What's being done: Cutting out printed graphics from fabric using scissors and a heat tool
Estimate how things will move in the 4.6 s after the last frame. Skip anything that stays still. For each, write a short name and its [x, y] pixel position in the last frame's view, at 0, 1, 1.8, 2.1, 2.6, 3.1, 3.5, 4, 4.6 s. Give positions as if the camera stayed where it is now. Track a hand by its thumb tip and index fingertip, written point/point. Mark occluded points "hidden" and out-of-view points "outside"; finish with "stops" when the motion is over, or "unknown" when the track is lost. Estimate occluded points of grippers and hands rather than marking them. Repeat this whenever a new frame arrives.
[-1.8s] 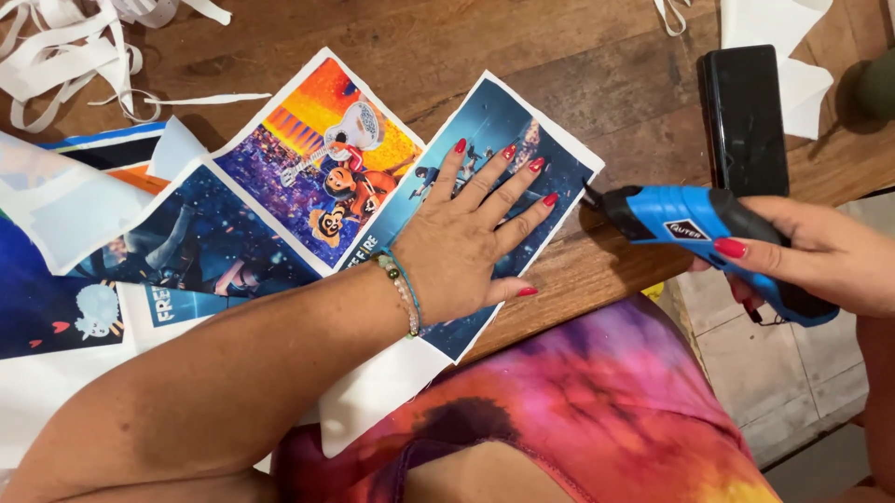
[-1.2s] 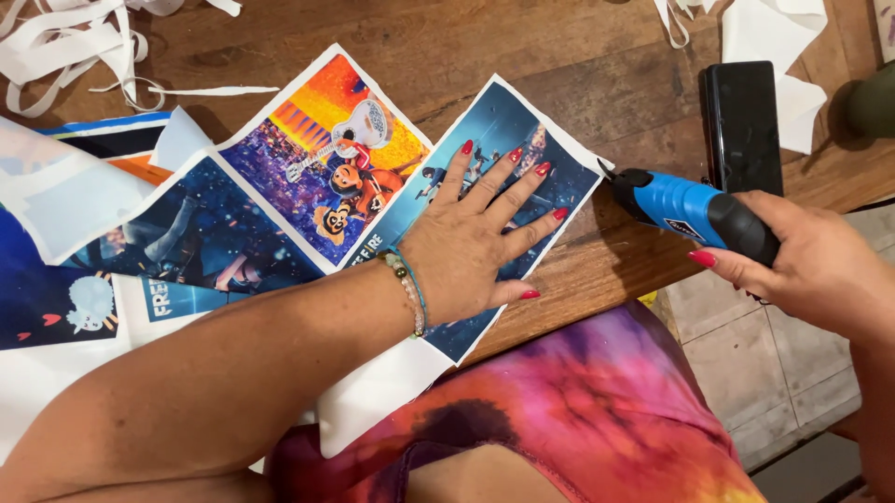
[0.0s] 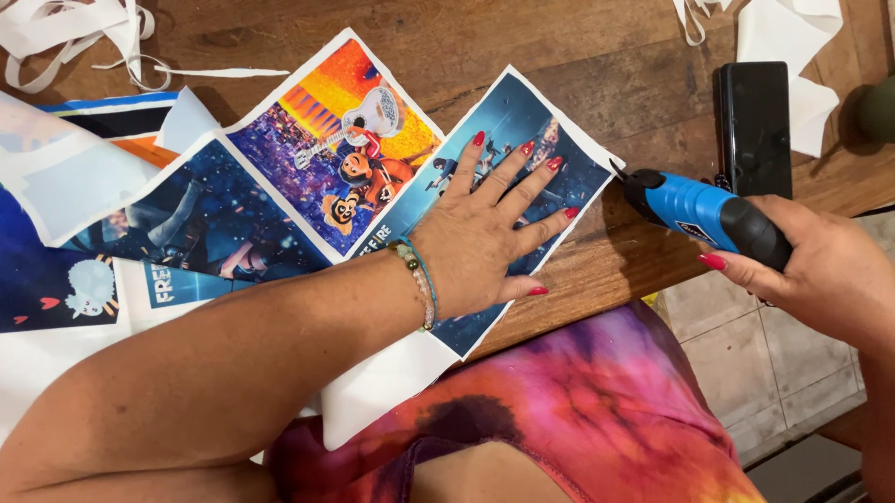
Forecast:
blue and black heat cutter: [708, 214] [705, 212] [693, 202] [695, 200] [685, 193] [672, 182] [661, 169] [650, 154] [643, 140]
right hand: [711, 261]/[735, 226] [708, 256]/[734, 222] [699, 246]/[731, 224] [699, 245]/[722, 208] [688, 237]/[724, 224] [674, 225]/[703, 213] [665, 216]/[699, 200] [654, 199]/[681, 181] [644, 185]/[675, 176]

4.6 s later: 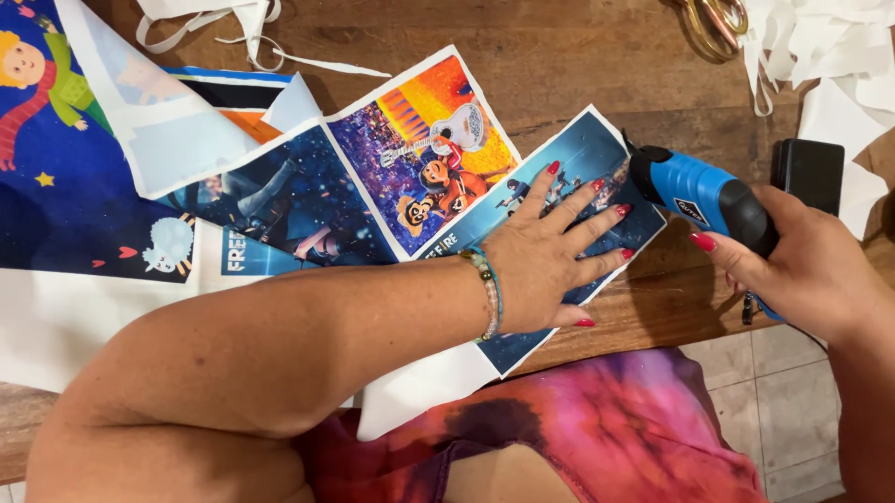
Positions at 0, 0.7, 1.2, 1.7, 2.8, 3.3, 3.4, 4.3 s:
blue and black heat cutter: [710, 197] [695, 178] [684, 165] [678, 109] [832, 80] stops
Free Fire fabric cutout: [552, 224] [551, 223] [553, 224] [552, 228] [594, 208] [628, 134] [627, 138] [607, 160]
left hand: [591, 324]/[626, 257] [590, 323]/[626, 257] [590, 322]/[627, 257] [591, 323]/[628, 256] [506, 220]/[498, 175] [456, 126]/[471, 104] [446, 125]/[467, 88] [415, 150]/[467, 90]
right hand: [703, 239]/[733, 235] [690, 223]/[727, 216] [682, 209]/[713, 200] [669, 146]/[694, 155] [686, 130]/[710, 89] [738, 124]/[811, 43] [727, 139]/[808, 43] [713, 169]/[803, 78]

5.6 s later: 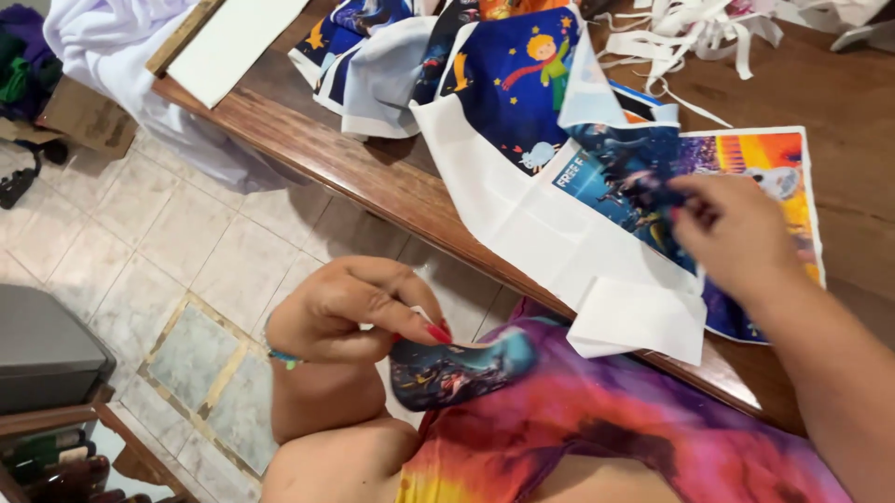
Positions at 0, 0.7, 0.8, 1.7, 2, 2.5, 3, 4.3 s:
Free Fire fabric cutout: [459, 369] [458, 332] [460, 330] [533, 201] [535, 176] [546, 165] [570, 154] [564, 144]
large multi-print fabric sheet: [559, 154] [632, 127] [633, 131] [650, 48] [680, 57] stops
left hand: [400, 326]/[434, 337] [456, 307]/[484, 311] [459, 296]/[491, 306] [490, 120]/[529, 97] [497, 106]/[506, 81] [501, 86]/[513, 77] [515, 65]/[518, 40] [892, 452]/outside
right hand: [679, 216]/[672, 184] [825, 155]/[858, 118] [808, 158]/[850, 117] [677, 50]/outside [609, 200]/[615, 162] [647, 146]/[631, 126] [656, 142]/[652, 115] outside

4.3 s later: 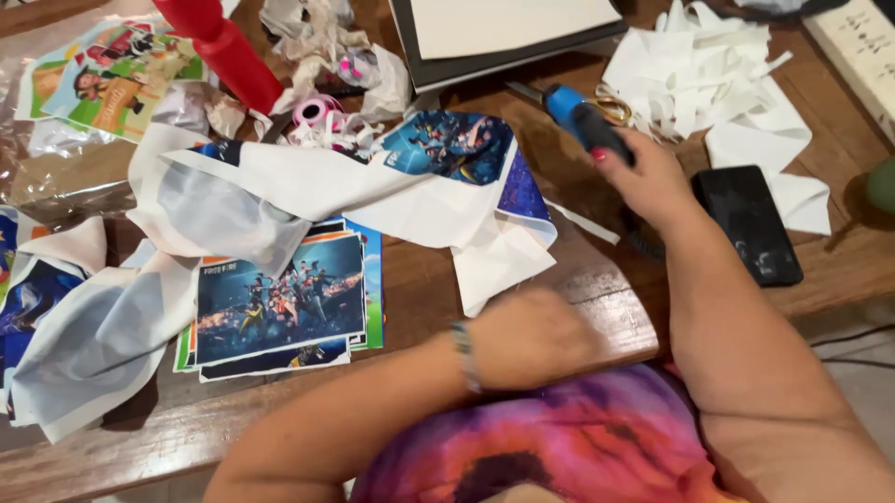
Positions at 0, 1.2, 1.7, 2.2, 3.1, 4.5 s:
blue and black heat cutter: [587, 126] [678, 67] [673, 74] [670, 78] [699, 97] [699, 97]
large multi-print fabric sheet: [301, 189] [301, 189] [301, 189] [301, 189] [318, 184] [299, 194]
thin white fabric strip: [583, 222] [583, 222] [583, 222] [583, 222] [528, 192] hidden
left hand: [586, 361]/[600, 351] [586, 346]/[595, 341] [575, 343]/[585, 338] [544, 287]/[559, 274] [414, 192]/[431, 186] [401, 199]/[410, 166]
right hand: [597, 155]/[606, 133] [649, 120]/[639, 125] [770, 61]/[784, 52] [669, 103]/[687, 66] [538, 200]/[532, 193] [550, 141]/[531, 134]

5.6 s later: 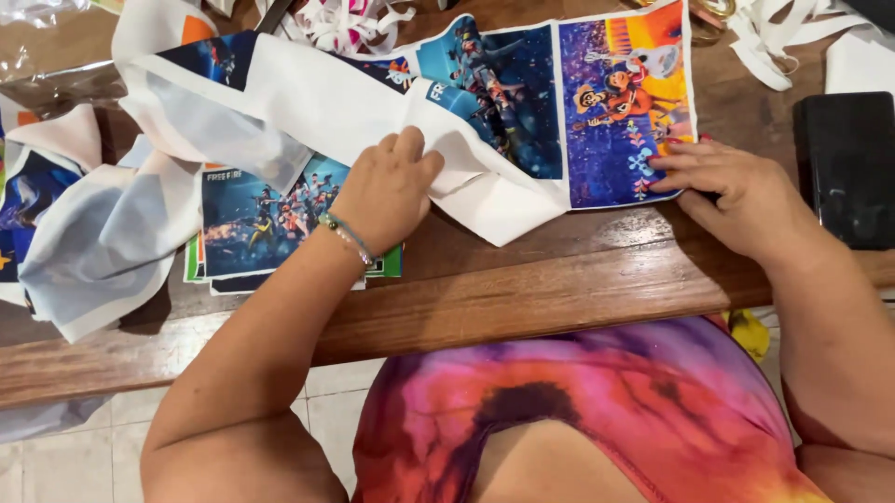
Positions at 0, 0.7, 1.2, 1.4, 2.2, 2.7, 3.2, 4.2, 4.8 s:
large multi-print fabric sheet: [378, 119] [361, 174] [339, 185] [345, 177] [339, 181] [339, 191] stops
gold-handled scissors: [708, 14] [708, 14] outside outside [651, 66] [663, 351] [547, 325] [518, 303] [528, 306]
left hand: [420, 180]/[424, 171] [463, 281]/[468, 263] [573, 322]/[596, 249] [556, 328]/[583, 245] [539, 279]/[554, 232] [536, 268]/[552, 248] [538, 271]/[563, 251] [544, 271]/[564, 249] [546, 280]/[564, 255]
right hand: [676, 192]/[655, 187] [673, 177]/[643, 177] [706, 15]/[694, 0] [683, 46]/outside [760, 75]/[777, 64] [745, 438]/[731, 402] [657, 368]/[636, 351] [632, 340]/[623, 334] [637, 344]/[626, 341]

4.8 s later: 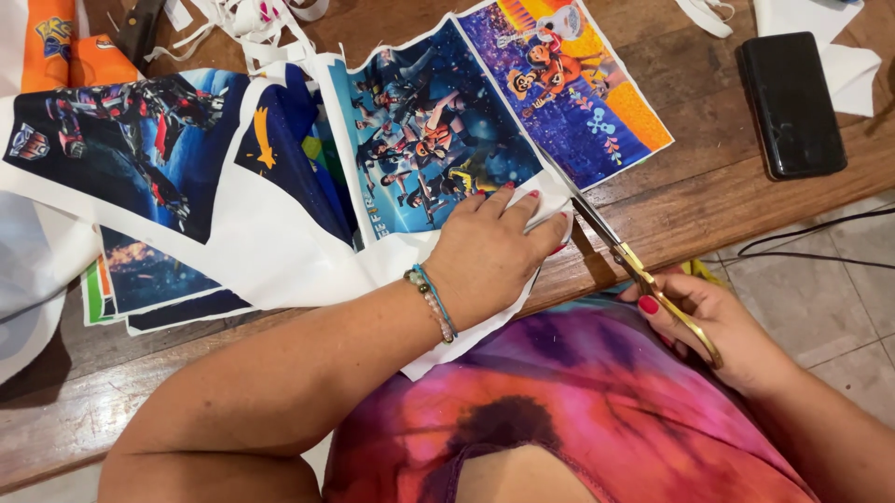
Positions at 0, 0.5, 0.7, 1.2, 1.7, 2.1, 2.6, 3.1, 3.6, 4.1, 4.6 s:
gold-handled scissors: [626, 256] [632, 259] [631, 259] [629, 252] [623, 243] [624, 243] [624, 245] [615, 230] stops
left hand: [549, 251]/[563, 221] [539, 261]/[565, 226] [544, 260]/[564, 228] [539, 266]/[567, 230] [542, 270]/[574, 231] [540, 275]/[575, 233] [544, 273]/[579, 234] [546, 275]/[578, 237] [545, 279]/[576, 240] [555, 287]/[577, 241] [501, 209]/[468, 129]
right hand: [641, 302]/[627, 302] [645, 311]/[628, 303] [646, 309]/[626, 304] [644, 307]/[629, 301] [638, 293]/[622, 293] [636, 291]/[621, 296] [637, 293]/[622, 300] [629, 282]/[615, 280] [627, 273]/[611, 281] stops

